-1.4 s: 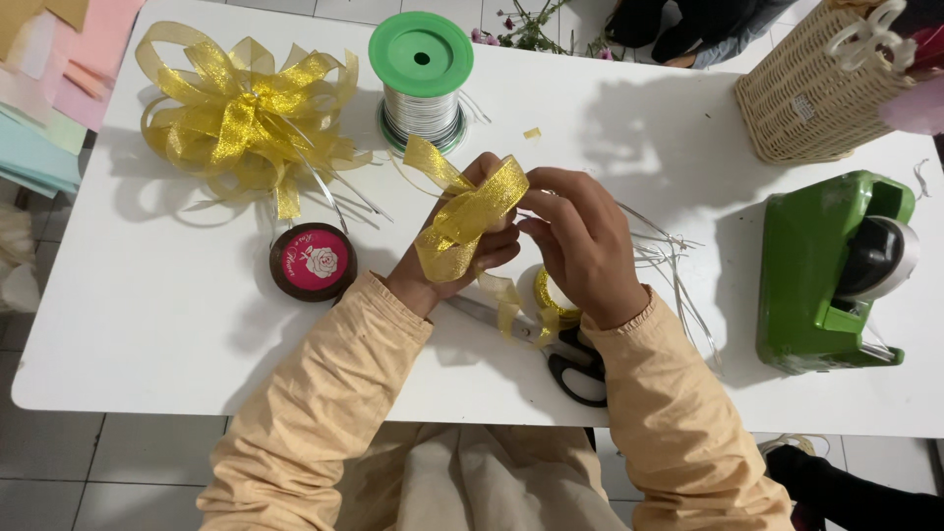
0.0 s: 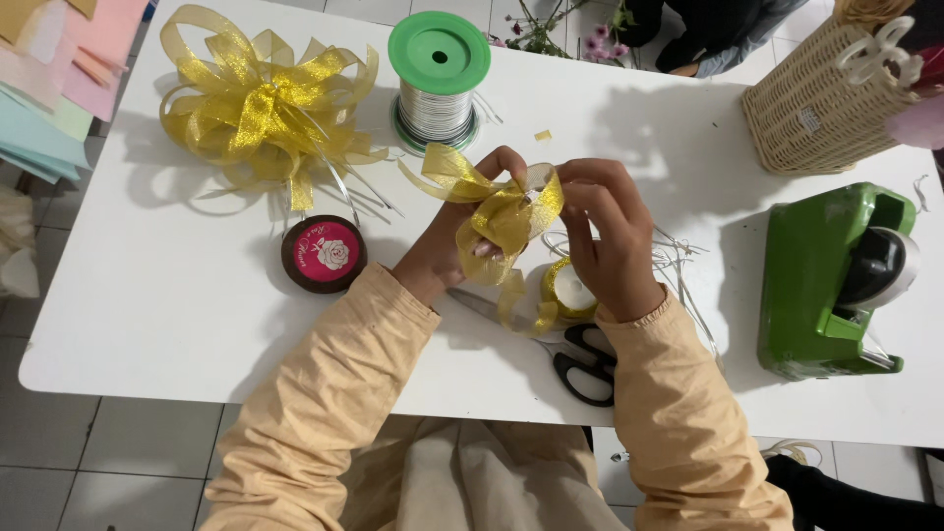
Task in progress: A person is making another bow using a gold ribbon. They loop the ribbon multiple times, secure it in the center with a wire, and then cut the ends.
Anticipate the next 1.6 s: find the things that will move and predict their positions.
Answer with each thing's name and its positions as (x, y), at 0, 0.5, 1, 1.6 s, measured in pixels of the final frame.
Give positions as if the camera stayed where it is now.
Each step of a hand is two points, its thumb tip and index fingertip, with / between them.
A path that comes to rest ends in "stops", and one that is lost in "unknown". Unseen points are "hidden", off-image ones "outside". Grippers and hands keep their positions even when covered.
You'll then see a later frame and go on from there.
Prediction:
small gold ribbon bow: (501, 211) (510, 218) (514, 227) (519, 226)
right hand: (564, 193)/(558, 200) (563, 203)/(550, 205) (556, 214)/(545, 221) (545, 214)/(537, 214)

